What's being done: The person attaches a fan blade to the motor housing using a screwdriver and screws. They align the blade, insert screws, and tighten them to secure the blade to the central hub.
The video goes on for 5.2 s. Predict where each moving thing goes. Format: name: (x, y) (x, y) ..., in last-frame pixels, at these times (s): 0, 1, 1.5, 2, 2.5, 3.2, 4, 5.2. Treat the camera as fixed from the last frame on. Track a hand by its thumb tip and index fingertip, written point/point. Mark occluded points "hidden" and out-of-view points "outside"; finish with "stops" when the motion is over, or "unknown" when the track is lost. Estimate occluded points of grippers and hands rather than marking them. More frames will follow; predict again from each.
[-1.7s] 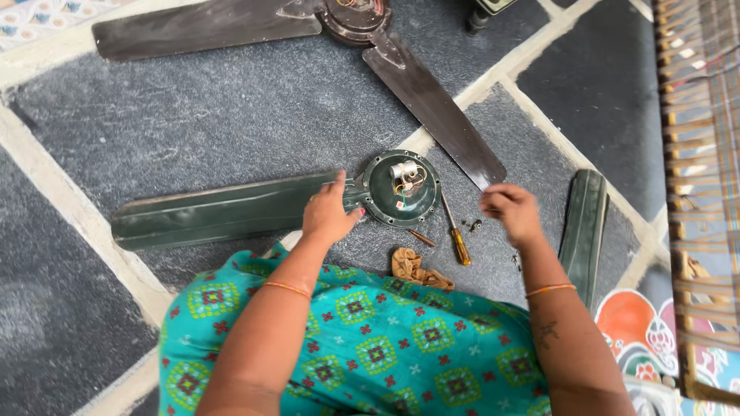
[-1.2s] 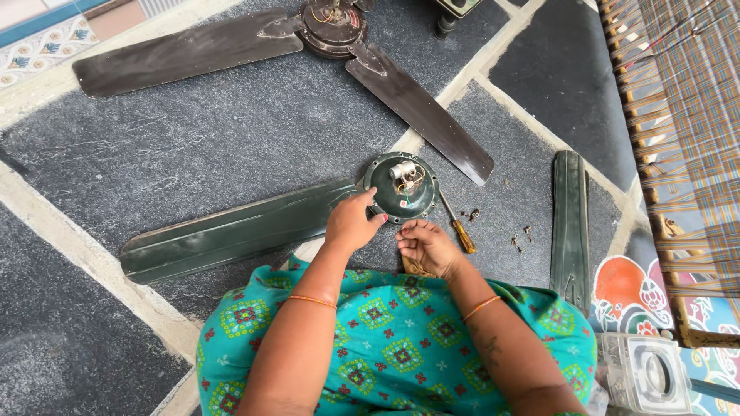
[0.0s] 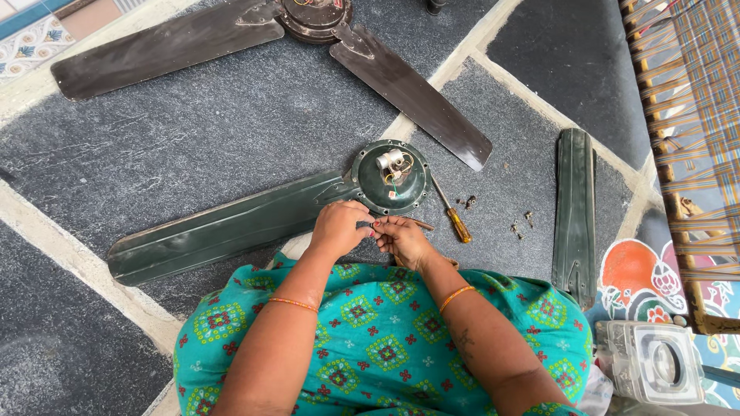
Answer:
left hand: (371, 231)/(372, 222) (369, 229)/(372, 221) (368, 228)/(372, 221) (363, 220)/(361, 218) (351, 200)/(354, 195) stops

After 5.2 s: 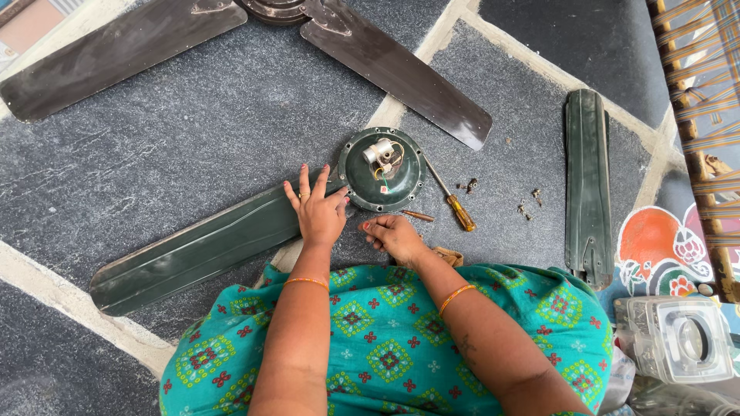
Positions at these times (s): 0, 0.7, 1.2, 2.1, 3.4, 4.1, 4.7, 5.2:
dark green fan blade: (210, 247) (208, 248) (208, 249) (212, 252) (200, 261) (206, 248) stops
small metal screw: (362, 226) (362, 227) (362, 227) (360, 224) (369, 221) (350, 191) (346, 193) (343, 195)
left hand: (343, 202)/(348, 194) (338, 202)/(345, 194) (338, 202)/(344, 193) (338, 202)/(344, 191) (324, 222)/(312, 188) stops
right hand: (367, 227)/(361, 230) (366, 228)/(361, 231) (365, 227)/(362, 232) (363, 232)/(359, 226) (370, 228)/(370, 222) (354, 193)/(352, 187) (349, 197)/(347, 191) (347, 199)/(345, 192)

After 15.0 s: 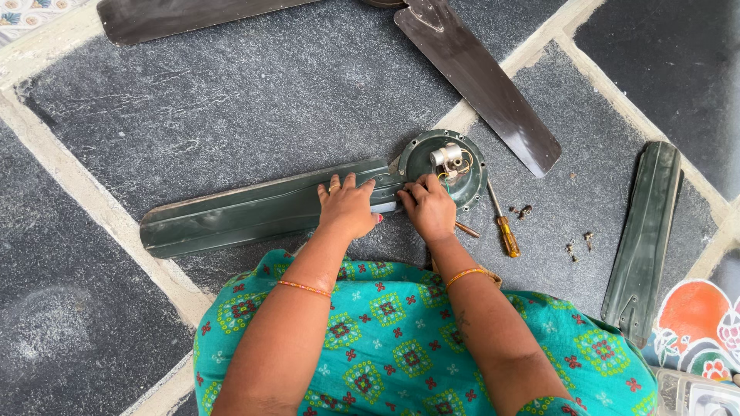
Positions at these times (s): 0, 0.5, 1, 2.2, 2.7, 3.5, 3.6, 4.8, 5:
yellow-handled screwdriver: (501, 217) (501, 217) (501, 214) (505, 216) (496, 227) (498, 219) (498, 216) (529, 202) (551, 187)
left hand: (380, 218)/(372, 180) (381, 219)/(372, 179) (393, 213)/(386, 172) (396, 214)/(390, 174) (396, 216)/(390, 176) (395, 216)/(389, 175) (395, 216)/(389, 175) (412, 201)/(388, 153) (407, 202)/(389, 157)
right hand: (401, 193)/(408, 189) (405, 193)/(407, 188) (482, 214)/(485, 205) (510, 231)/(518, 227) (489, 237)/(510, 233) (498, 221)/(506, 225) (499, 220)/(508, 223) (528, 211)/(531, 208) (549, 202)/(561, 188)

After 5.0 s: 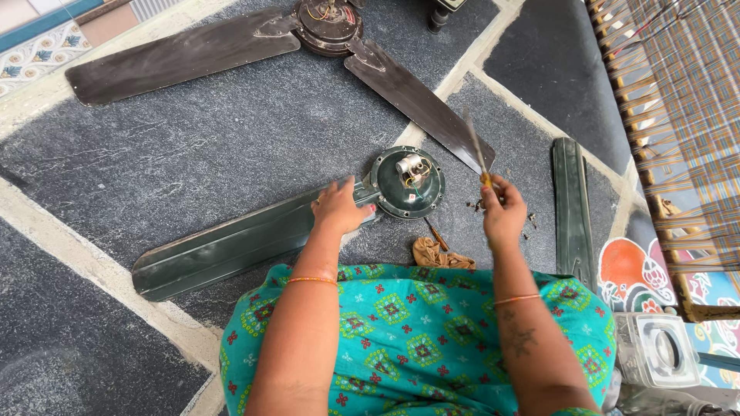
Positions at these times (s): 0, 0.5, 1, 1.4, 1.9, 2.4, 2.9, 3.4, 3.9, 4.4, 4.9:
yellow-handled screwdriver: (484, 174) (429, 185) (414, 177) (407, 178) (407, 176) (400, 175) (400, 174) (404, 175) (403, 173) stops
left hand: (374, 209)/(350, 174) (371, 216)/(353, 187) (368, 220)/(351, 193) (368, 222)/(350, 194) unknown
right hand: (486, 187)/(491, 176) (440, 189)/(444, 181) (436, 180)/(423, 179) (429, 179)/(417, 177) (420, 179)/(418, 170) (414, 176)/(411, 165) (412, 167)/(406, 157) (408, 170)/(423, 148) (409, 167)/(424, 148) (407, 172)/(419, 150) (409, 153)/(415, 142)

